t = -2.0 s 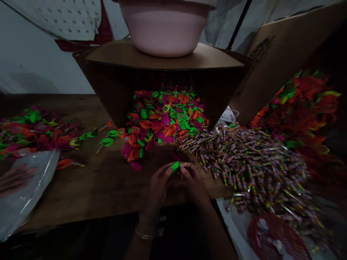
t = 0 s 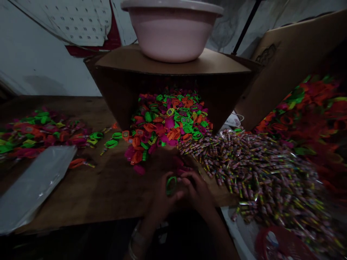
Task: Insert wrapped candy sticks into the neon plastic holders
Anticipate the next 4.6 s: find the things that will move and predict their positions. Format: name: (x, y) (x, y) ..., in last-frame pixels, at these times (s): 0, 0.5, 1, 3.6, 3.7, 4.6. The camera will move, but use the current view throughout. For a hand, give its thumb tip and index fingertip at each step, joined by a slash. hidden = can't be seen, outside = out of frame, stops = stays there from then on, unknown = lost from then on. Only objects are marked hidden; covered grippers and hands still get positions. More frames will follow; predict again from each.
green plastic holder: (171, 185) (142, 159) (112, 131) stops
left hand: (181, 191)/(175, 177) (144, 138)/(148, 138) (169, 141)/(168, 142) (162, 143)/(161, 140) (160, 144)/(161, 142) (177, 187)/(172, 175)
right hand: (183, 180)/(179, 180) (199, 178)/(198, 170) (195, 159)/(191, 156) (183, 151)/(177, 146) unknown

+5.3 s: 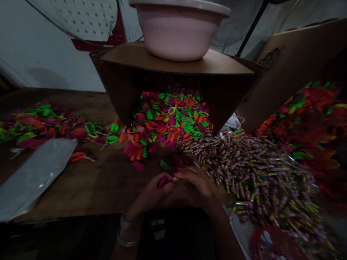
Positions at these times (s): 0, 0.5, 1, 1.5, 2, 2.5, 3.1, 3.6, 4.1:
magenta plastic holder: hidden hidden hidden (154, 156) (172, 171) (172, 174) (170, 177) (156, 161) hidden
wrapped candy stick: hidden hidden hidden hidden (185, 167) (185, 173) (183, 175) (158, 146) hidden
left hand: (175, 185)/(173, 185) (175, 184)/(172, 175) unknown
right hand: (182, 178)/(174, 178) (183, 177)/(175, 176) (193, 177)/(193, 166) (185, 151)/(183, 150) (181, 164)/(182, 158) (185, 171)/(186, 170) (183, 174)/(182, 173) (193, 173)/(193, 160) (187, 154)/(185, 152)

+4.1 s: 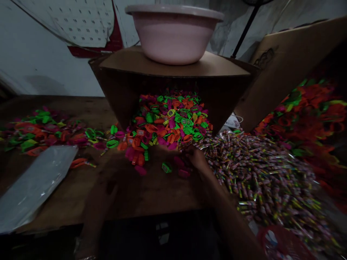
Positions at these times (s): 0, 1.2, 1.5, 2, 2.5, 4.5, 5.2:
round red plastic basket: (282, 245) (282, 245) (282, 245) outside outside (294, 255) (294, 255)
left hand: (116, 184)/(114, 180) (119, 181)/(121, 176) (175, 189)/(173, 187) outside/(281, 241) (224, 221)/(226, 220) unknown
right hand: (188, 156)/(185, 154) (179, 147)/(181, 144) (178, 183)/(182, 185) (295, 259)/outside outside/(297, 251) (205, 160)/(202, 158) (183, 183)/(176, 180)

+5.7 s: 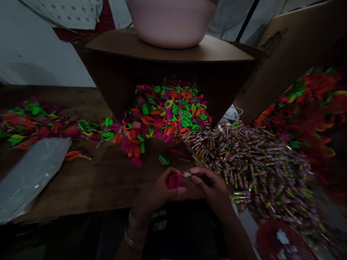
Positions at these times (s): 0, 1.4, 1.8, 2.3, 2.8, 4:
green plastic holder: (164, 160) (164, 160) (161, 161) (169, 167) (171, 169) (174, 183)
wrapped candy stick: hidden hidden hidden (182, 168) (175, 179) (188, 174)
left hand: (186, 189)/(181, 176) (135, 153)/(140, 149) (166, 162)/(167, 159) (167, 167)/(168, 158) (166, 167)/(170, 161) (183, 186)/(181, 184)
right hand: (193, 176)/(190, 172) (195, 169)/(194, 160) (182, 152)/(177, 148) (180, 169)/(180, 163) (177, 177)/(177, 173) (189, 175)/(191, 171)

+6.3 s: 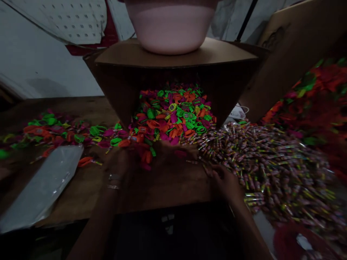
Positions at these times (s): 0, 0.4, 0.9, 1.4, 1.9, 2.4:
magenta plastic holder: hidden (153, 158) (180, 176) (179, 175) (178, 185) (177, 183)
wrapped candy stick: (205, 169) (204, 168) (194, 174) (192, 172) (193, 180) (188, 181)
right hand: (211, 171)/(208, 169) (201, 169)/(198, 165) (197, 175)/(195, 170) (194, 173)/(194, 170) (198, 177)/(192, 177) (197, 182)/(184, 181)

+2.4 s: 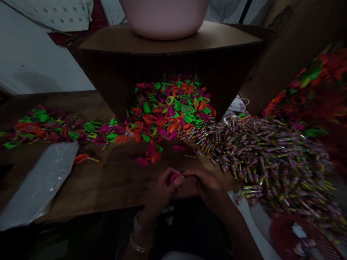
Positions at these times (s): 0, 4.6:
right hand: (195, 177)/(182, 176) (188, 116)/(187, 112)

